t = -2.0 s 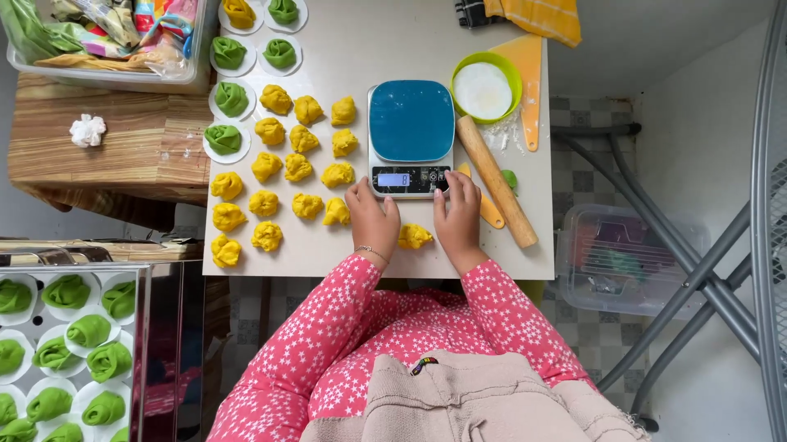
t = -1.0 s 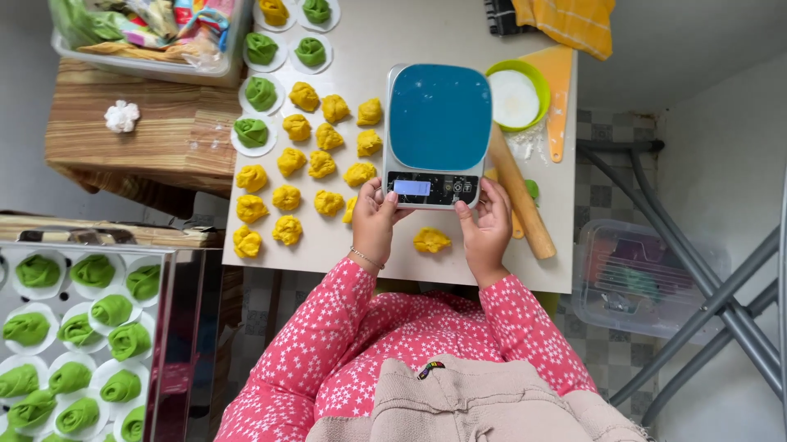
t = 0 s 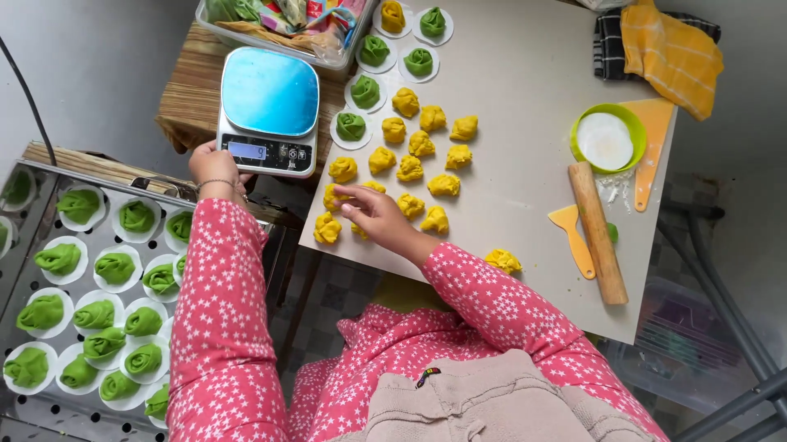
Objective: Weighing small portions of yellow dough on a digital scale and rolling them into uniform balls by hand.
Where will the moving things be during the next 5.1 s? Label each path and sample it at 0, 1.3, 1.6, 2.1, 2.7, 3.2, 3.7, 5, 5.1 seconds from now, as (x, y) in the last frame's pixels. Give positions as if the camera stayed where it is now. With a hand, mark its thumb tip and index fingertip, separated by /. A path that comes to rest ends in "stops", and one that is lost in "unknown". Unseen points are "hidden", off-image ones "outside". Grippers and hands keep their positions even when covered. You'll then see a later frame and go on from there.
digital kitchen scale with blue top: (269, 110) (285, 117) (289, 118) (294, 119) (296, 118) (304, 108) stops
left hand: (221, 157)/(218, 145) (233, 155)/(232, 143) (236, 142)/(233, 143) (246, 156)/(246, 153) (251, 142)/(245, 144) (249, 102)/(228, 95) (329, 68)/(323, 36) (268, 123)/(229, 116) (271, 149)/(227, 151)
right hand: (344, 208)/(333, 186) (478, 216)/(467, 208) (476, 221)/(466, 214) (483, 222)/(473, 215) (523, 236)/(516, 227) (550, 241)/(543, 230) (528, 227)/(519, 221) (419, 193)/(424, 154) (405, 202)/(407, 164)

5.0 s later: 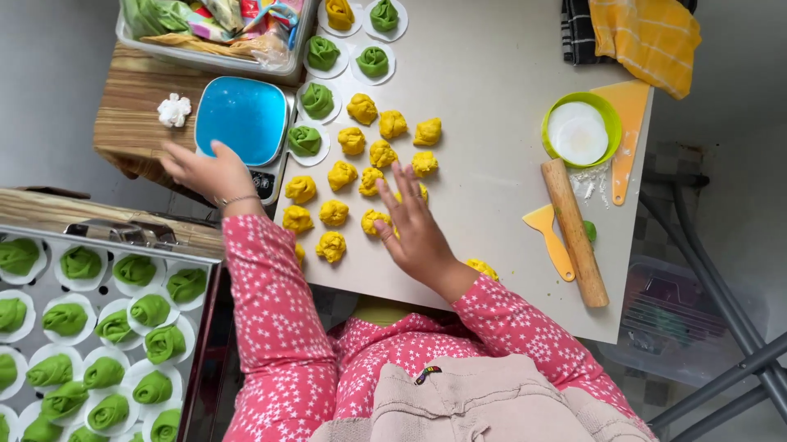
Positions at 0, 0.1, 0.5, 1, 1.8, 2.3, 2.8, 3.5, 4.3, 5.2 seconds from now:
yellow dough portion: (482, 269) (482, 269) (482, 269) (482, 269) (471, 269) (496, 270) (505, 267) (539, 281) hidden hidden
left hand: (213, 146)/(167, 144) (223, 171)/(174, 179) (245, 177)/(225, 182) (269, 184)/(211, 181) (454, 284)/(466, 259) (475, 280)/(486, 255) (487, 284)/(497, 261) (487, 284)/(493, 262) (481, 282)/(488, 263) (479, 284)/(488, 264)
right hand: (376, 221)/(375, 180) (361, 233)/(358, 193) (378, 244)/(375, 205) (464, 240)/(477, 205) (468, 283)/(477, 258) (501, 278)/(506, 265) (505, 278)/(508, 260) (543, 294)/(550, 282) (531, 280)/(539, 265) (526, 278)/(531, 264)

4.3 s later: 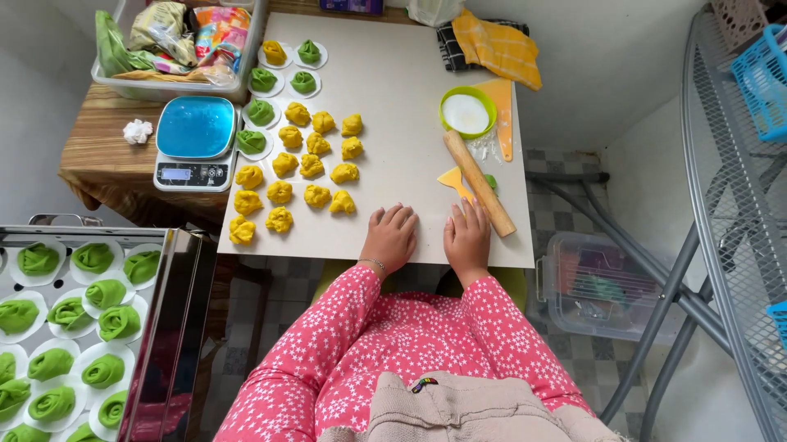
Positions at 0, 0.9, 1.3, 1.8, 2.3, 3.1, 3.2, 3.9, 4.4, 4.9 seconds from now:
yellow dough portion: hidden hidden hidden hidden hidden hidden hidden (459, 227) (509, 192) (507, 187)
right hand: (449, 219)/(453, 205) (446, 220)/(448, 208) (446, 220)/(448, 207) (446, 220)/(449, 209) (447, 219)/(449, 209) (450, 223)/(448, 212) (451, 223)/(448, 214) (459, 235)/(452, 222) (501, 189)/(509, 180) (506, 193)/(515, 177)

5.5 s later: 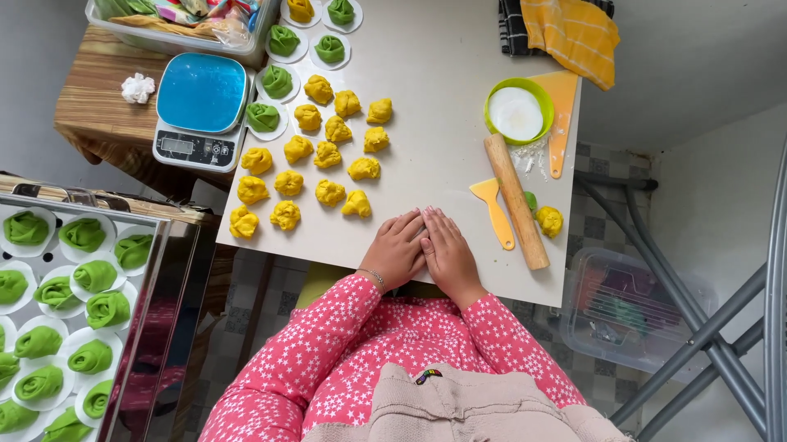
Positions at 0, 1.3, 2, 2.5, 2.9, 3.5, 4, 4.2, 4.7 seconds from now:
yellow dough portion: (357, 204) (357, 204) (357, 204) (363, 201) (429, 225) (425, 222) stops
left hand: (425, 249)/(431, 232) (420, 245)/(425, 216) (386, 214)/(391, 203) (368, 212)/(371, 200) (430, 228)/(430, 211) (421, 233)/(426, 207) stops
right hand: (421, 241)/(422, 214) (430, 227)/(424, 208) (427, 227)/(423, 207) (428, 227)/(424, 206) (436, 224)/(431, 209) (421, 233)/(422, 204) (427, 228)/(427, 207) stops

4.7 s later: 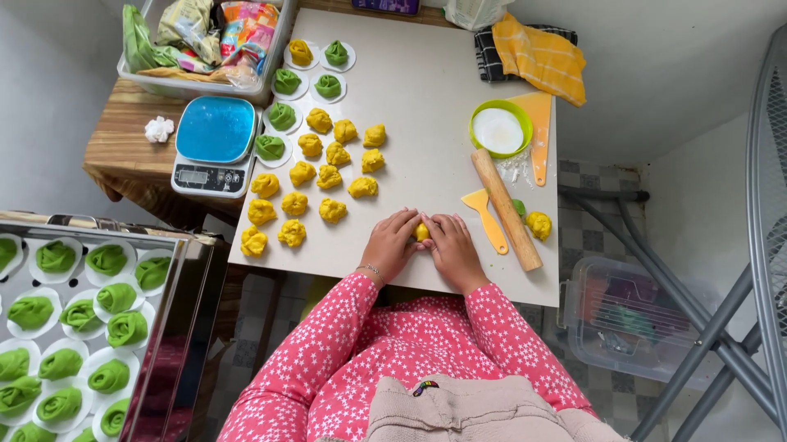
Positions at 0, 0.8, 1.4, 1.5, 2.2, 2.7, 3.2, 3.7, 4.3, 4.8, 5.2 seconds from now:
left hand: (423, 247)/(420, 217) (425, 249)/(418, 220) (411, 227)/(410, 212) (410, 228)/(410, 210) (411, 231)/(416, 217) (427, 238)/(423, 214) (423, 232)/(422, 215) (425, 231)/(423, 217) (414, 230)/(416, 228) (421, 230)/(417, 229) (428, 236)/(423, 230)
right hand: (424, 239)/(422, 219) (426, 243)/(426, 220) (411, 238)/(408, 222) (411, 242)/(411, 229) (422, 236)/(417, 228) (431, 230)/(438, 218) (424, 238)/(427, 208) (425, 234)/(425, 211) (432, 234)/(423, 220) (421, 238)/(429, 209) (441, 234)/(430, 229)

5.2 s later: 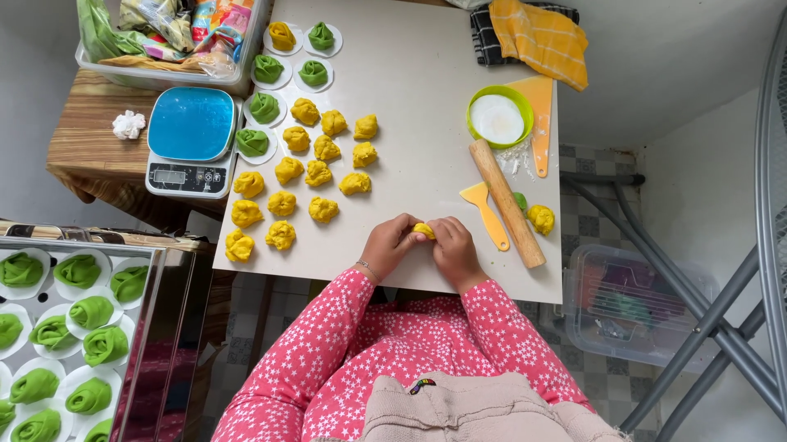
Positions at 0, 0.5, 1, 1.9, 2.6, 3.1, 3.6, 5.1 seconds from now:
left hand: (426, 234)/(420, 227) (423, 234)/(421, 205) (407, 226)/(411, 223) (417, 233)/(414, 211) (422, 234)/(415, 214) (413, 228)/(413, 228) (426, 235)/(419, 223) (414, 223)/(416, 224)
right hand: (439, 232)/(427, 227) (435, 230)/(430, 211) (422, 234)/(422, 218) (426, 229)/(423, 224) (429, 226)/(429, 225) (427, 228)/(422, 222) (430, 219)/(426, 220) (428, 226)/(422, 222)

